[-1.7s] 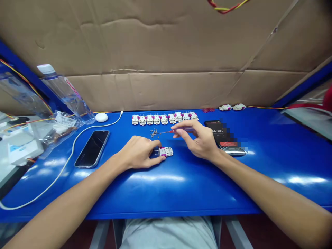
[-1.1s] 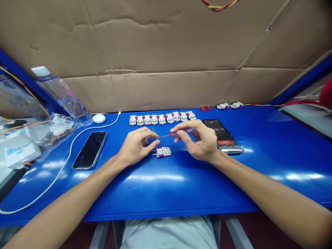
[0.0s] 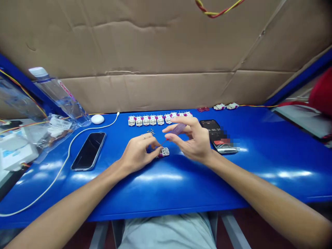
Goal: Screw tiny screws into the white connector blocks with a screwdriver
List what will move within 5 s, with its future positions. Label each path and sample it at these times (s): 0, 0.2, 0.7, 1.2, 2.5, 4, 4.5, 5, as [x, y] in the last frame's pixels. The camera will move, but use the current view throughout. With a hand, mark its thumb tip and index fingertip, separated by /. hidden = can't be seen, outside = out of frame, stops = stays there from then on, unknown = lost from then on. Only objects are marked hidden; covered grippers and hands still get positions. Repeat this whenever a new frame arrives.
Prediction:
small purple-handled screwdriver: [175, 131] [166, 133] [168, 135] [167, 138] [167, 142] [169, 140] [167, 142] [169, 142]
left hand: [160, 147]/[157, 150] [161, 148]/[157, 152] [165, 150]/[162, 152] [162, 157]/[159, 151] stops
right hand: [166, 137]/[169, 120] [161, 138]/[150, 118] [163, 143]/[160, 123] [162, 145]/[157, 127] [164, 148]/[159, 130] [166, 144]/[160, 130] stops

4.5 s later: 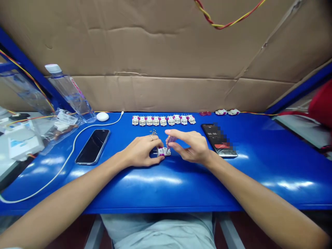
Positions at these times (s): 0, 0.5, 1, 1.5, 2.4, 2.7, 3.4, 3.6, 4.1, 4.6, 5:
right hand: [170, 145]/[164, 131] [170, 144]/[166, 131] [170, 143]/[163, 129] [170, 144]/[163, 131] [170, 141]/[164, 123] [168, 145]/[161, 129] [169, 141]/[162, 127] [167, 143]/[162, 128] [167, 143]/[161, 127] [168, 142]/[160, 127] [166, 142]/[162, 129]

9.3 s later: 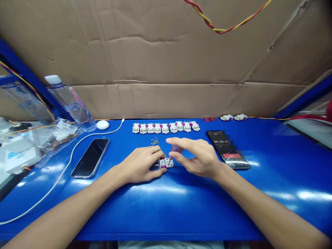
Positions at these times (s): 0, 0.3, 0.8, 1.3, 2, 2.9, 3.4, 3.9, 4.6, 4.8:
white and magenta connector block: [167, 163] [166, 163] [167, 163] [170, 162] [169, 163] [168, 165] [169, 167] [162, 170] [133, 148] [125, 140]
left hand: [165, 169]/[163, 162] [165, 169]/[163, 163] [165, 169]/[164, 162] [165, 169]/[165, 161] [165, 168]/[165, 160] [165, 169]/[164, 162] [165, 169]/[165, 162] [155, 171]/[159, 166] [134, 152]/[134, 142] [126, 143]/[130, 133]
right hand: [172, 153]/[162, 140] [171, 155]/[160, 143] [171, 153]/[163, 141] [172, 153]/[162, 140] [172, 153]/[162, 141] [169, 154]/[160, 143] [167, 155]/[162, 150] [176, 151]/[175, 136] [171, 152]/[164, 145] [171, 153]/[164, 146]

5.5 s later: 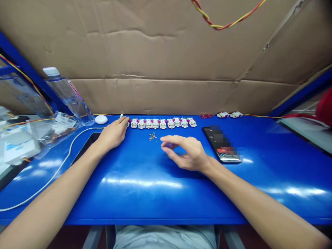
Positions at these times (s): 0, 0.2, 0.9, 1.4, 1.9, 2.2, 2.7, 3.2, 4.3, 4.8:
small purple-handled screwdriver: [169, 146] [169, 145] [169, 138] [169, 138] [173, 138] [175, 141] [175, 144] [175, 144] [168, 140] [169, 139]
white and magenta connector block: [134, 123] [134, 123] [135, 132] [140, 142] [158, 154] [159, 155] [159, 156] [159, 155] [164, 157] [164, 156]
left hand: [127, 126]/[130, 119] [129, 127]/[131, 116] [133, 135]/[135, 133] [135, 144]/[142, 136] [154, 160]/[149, 154] [157, 163]/[150, 155] [156, 163]/[150, 156] [156, 163]/[150, 156] [161, 164]/[160, 156] [160, 163]/[160, 156]
right hand: [165, 148]/[158, 142] [166, 148]/[158, 141] [164, 142]/[163, 138] [163, 142]/[161, 138] [170, 138]/[171, 134] [169, 141]/[169, 138] [167, 146]/[168, 143] [166, 147]/[167, 145] [167, 146]/[163, 128] [166, 146]/[163, 127]

